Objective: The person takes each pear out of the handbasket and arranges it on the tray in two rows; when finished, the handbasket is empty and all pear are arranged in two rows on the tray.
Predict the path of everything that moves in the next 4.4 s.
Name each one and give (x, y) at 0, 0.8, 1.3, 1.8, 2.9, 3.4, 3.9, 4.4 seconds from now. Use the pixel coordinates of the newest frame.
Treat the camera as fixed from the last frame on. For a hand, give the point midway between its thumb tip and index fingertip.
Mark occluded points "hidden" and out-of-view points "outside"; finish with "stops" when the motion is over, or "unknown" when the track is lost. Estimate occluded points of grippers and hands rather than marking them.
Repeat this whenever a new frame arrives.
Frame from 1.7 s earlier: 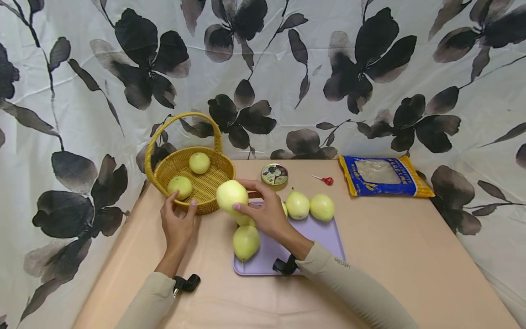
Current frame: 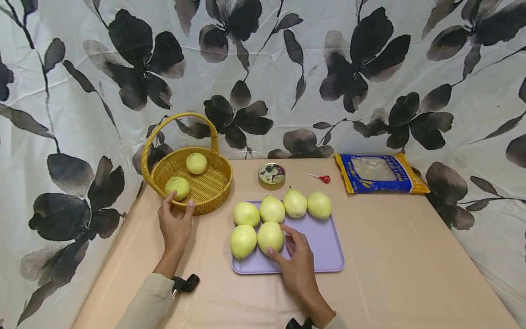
yellow-green pear: (177, 188) (177, 188) (177, 188) (177, 188) (177, 188) (176, 188) (176, 185) (170, 173)
right hand: (272, 238) (255, 208) (224, 189) (192, 171) (169, 170) (172, 180) (171, 180) (167, 166)

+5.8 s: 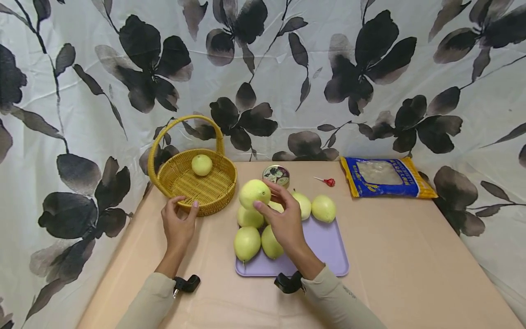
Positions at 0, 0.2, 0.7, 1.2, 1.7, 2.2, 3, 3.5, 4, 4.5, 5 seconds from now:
yellow-green pear: (255, 196) (272, 202) (295, 222) (300, 233) stops
right hand: (257, 192) (275, 200) (298, 220) (301, 229) (304, 222) (287, 192) (229, 137) (200, 139) (196, 148) (194, 160) (195, 163)

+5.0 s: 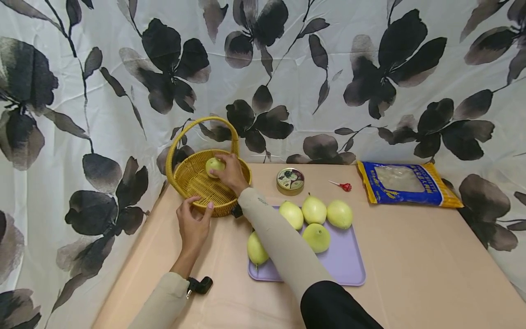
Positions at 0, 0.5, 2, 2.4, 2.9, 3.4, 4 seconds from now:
yellow-green pear: (215, 167) (212, 170) (212, 169) (223, 175) (262, 189) (314, 212) (348, 233)
right hand: (211, 164) (206, 168) (206, 165) (219, 171) (260, 187) (316, 211) (351, 234)

